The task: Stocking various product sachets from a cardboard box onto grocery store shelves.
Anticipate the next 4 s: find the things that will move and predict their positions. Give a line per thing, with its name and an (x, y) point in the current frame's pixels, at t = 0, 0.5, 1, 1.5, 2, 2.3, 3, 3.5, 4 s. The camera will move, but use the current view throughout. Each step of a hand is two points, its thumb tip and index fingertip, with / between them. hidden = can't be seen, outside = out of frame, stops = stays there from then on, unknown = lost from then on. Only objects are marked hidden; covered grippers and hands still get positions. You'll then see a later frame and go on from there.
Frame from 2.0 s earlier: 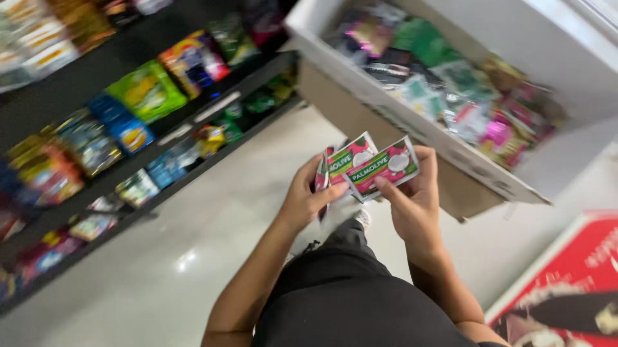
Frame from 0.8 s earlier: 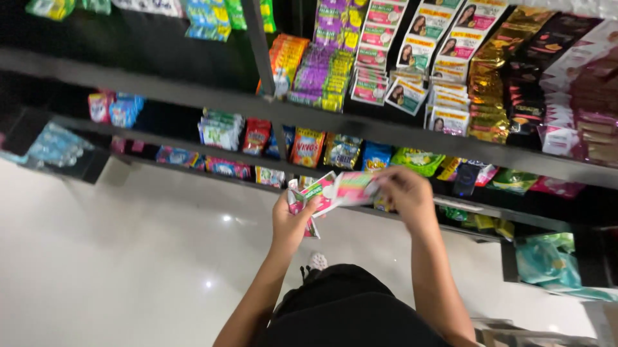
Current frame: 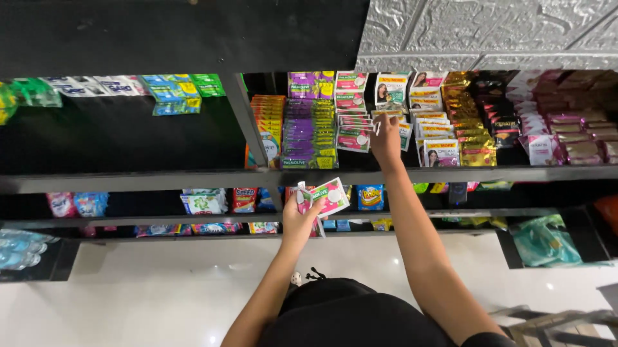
pink Palmolive sachet: (329, 197) (329, 201) (328, 187) (363, 140) (351, 148) (349, 144) hidden hidden hidden
pink Palmolive sachet: (303, 199) (306, 203) (306, 190) (312, 189) (306, 188) (305, 180) (315, 168) (356, 140) (361, 135)
pink Palmolive sachet: (315, 227) (316, 229) (315, 217) (320, 218) (317, 219) (323, 192) (354, 163) (393, 157) (406, 161)
left hand: (323, 199)/(317, 193) (323, 204)/(320, 197) (323, 191)/(316, 187) (326, 193)/(321, 187) (319, 189)/(317, 189) (300, 168)/(307, 172) (320, 175)/(317, 166) (345, 139)/(345, 129) (372, 137)/(364, 131)
right hand: (370, 132)/(376, 120) (364, 140)/(369, 120) (358, 135)/(365, 123) (380, 137)/(380, 131) (351, 156)/(352, 146) (331, 173)/(332, 159) (363, 168)/(365, 163) (398, 167)/(406, 161) (405, 172)/(431, 151)

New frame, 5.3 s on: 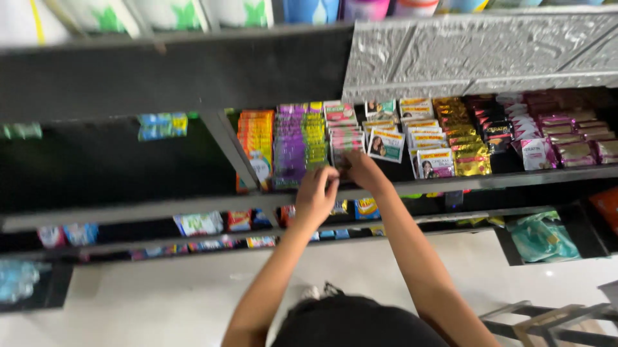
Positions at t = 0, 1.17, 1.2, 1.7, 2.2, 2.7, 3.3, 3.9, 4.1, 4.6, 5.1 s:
left hand: (338, 181)/(335, 175) outside outside outside outside outside outside outside outside outside outside
right hand: (340, 174)/(341, 160) outside outside outside outside outside outside outside outside outside outside

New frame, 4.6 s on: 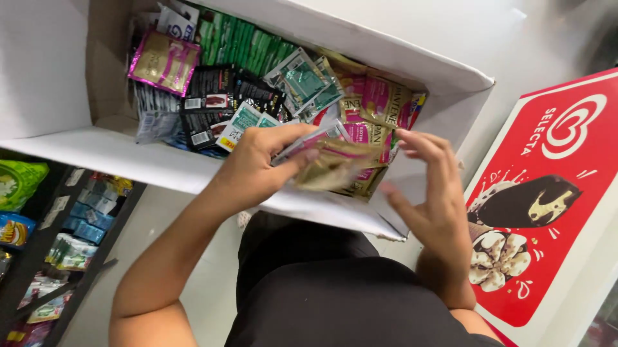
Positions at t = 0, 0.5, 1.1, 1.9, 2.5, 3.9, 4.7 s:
pair of pink Palmolive sachets: (309, 143) (178, 229) (37, 340) outside outside outside outside
gold and pink Pantene sachet: (336, 164) (237, 210) (88, 314) outside outside outside outside
left hand: (312, 154)/(321, 129) (176, 235)/(165, 196) (45, 341)/(40, 318) outside outside outside outside
right hand: (395, 173)/(410, 134) (209, 277)/(208, 275) outside/(2, 334) outside outside outside outside

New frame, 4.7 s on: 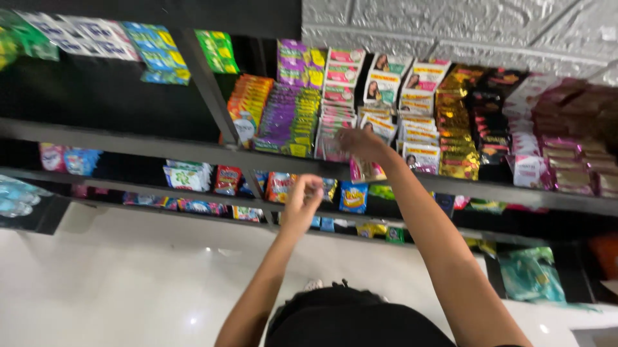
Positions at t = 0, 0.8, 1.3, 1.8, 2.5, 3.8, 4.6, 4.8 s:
gold and pink Pantene sachet: (367, 170) (360, 162) (355, 167) (359, 167) (392, 189) outside outside outside
left hand: (322, 191)/(318, 183) (315, 199)/(315, 195) (316, 161)/(316, 157) (317, 149)/(321, 144) (399, 203)/(392, 183) outside outside outside
right hand: (343, 148)/(339, 141) (341, 144)/(342, 135) (338, 150)/(340, 141) (348, 147)/(342, 129) (426, 153)/(417, 158) outside outside outside

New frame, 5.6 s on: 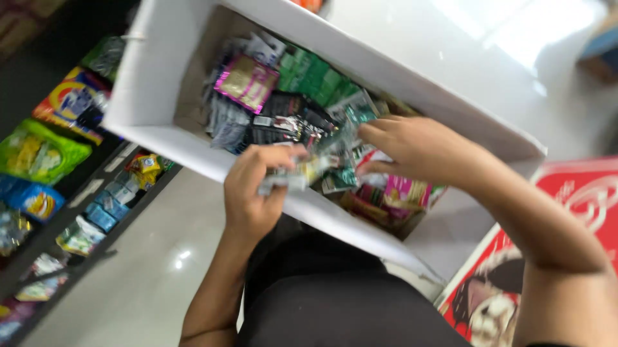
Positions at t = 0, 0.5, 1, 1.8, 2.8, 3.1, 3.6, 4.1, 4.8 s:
green and white Cream Silk sachet: (301, 171) (182, 288) outside outside outside outside outside outside outside
bunch of green and white Cream Silk sachets: (286, 178) (219, 286) outside outside outside outside outside outside outside
left hand: (288, 165)/(283, 156) (197, 284)/(172, 288) outside outside outside outside outside outside outside
right hand: (361, 171)/(361, 134) (236, 317)/(194, 266) outside outside outside outside outside outside outside

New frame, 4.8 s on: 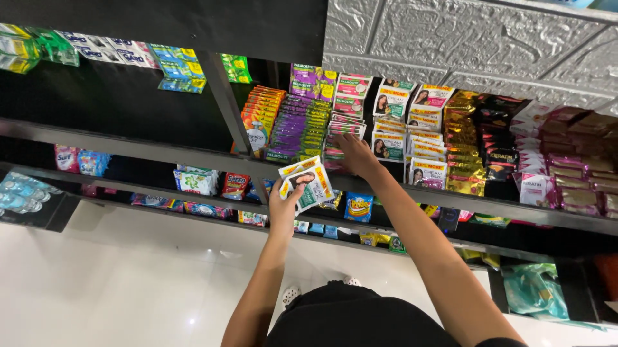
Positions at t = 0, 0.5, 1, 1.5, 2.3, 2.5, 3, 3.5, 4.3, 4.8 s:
green and white Cream Silk sachet: (309, 187) (355, 172) (382, 156) (381, 154) hidden hidden hidden hidden hidden hidden
bunch of green and white Cream Silk sachets: (300, 173) (328, 174) (349, 173) (347, 172) (353, 163) (366, 154) (386, 164) (385, 164) hidden hidden
left hand: (301, 185)/(294, 173) (334, 175)/(322, 163) (347, 175)/(339, 163) (347, 172)/(335, 160) (351, 157)/(345, 146) (365, 145)/(358, 132) (374, 157)/(380, 141) (380, 229)/(385, 223) outside outside
right hand: (341, 160)/(336, 140) (371, 161)/(375, 157) (377, 149)/(380, 132) (375, 145)/(375, 134) (379, 169)/(385, 156) (383, 161)/(384, 155) (385, 172)/(387, 168) (393, 239)/(393, 229) outside outside

